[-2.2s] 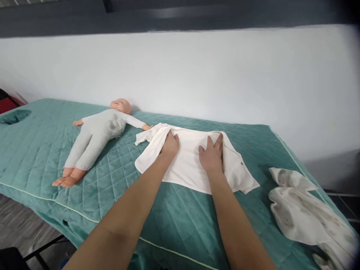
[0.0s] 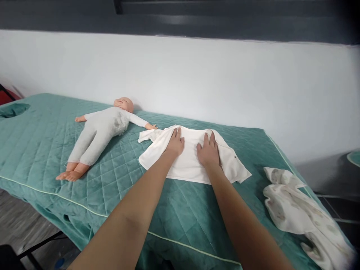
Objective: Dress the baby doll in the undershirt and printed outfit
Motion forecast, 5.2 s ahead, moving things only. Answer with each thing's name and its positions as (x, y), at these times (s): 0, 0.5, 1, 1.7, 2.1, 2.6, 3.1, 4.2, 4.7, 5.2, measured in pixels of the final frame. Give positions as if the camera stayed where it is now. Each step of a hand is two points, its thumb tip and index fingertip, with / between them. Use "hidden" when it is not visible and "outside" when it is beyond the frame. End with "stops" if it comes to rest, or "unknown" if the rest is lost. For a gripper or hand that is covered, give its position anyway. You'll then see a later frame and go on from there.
white baby undershirt: (191, 155) (191, 156) (184, 158) (185, 157) (187, 158) (189, 156) stops
left hand: (183, 137)/(179, 128) (182, 142)/(179, 134) (141, 147)/(139, 138) (138, 139)/(139, 131) (136, 140)/(136, 132) (136, 140)/(134, 133) (136, 140)/(134, 132) (137, 140)/(138, 135) stops
right hand: (200, 143)/(207, 133) (199, 144)/(201, 138) (193, 155)/(195, 146) (212, 149)/(211, 144) (236, 159)/(236, 162) (257, 153)/(257, 157) (250, 146)/(254, 147) (257, 151)/(258, 149) (251, 147)/(256, 141) (249, 148)/(252, 145)

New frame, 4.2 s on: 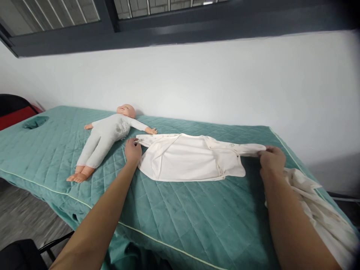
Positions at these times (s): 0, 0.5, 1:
right hand: (258, 150)/(259, 147) (251, 146)/(257, 139) (249, 147)/(253, 144)

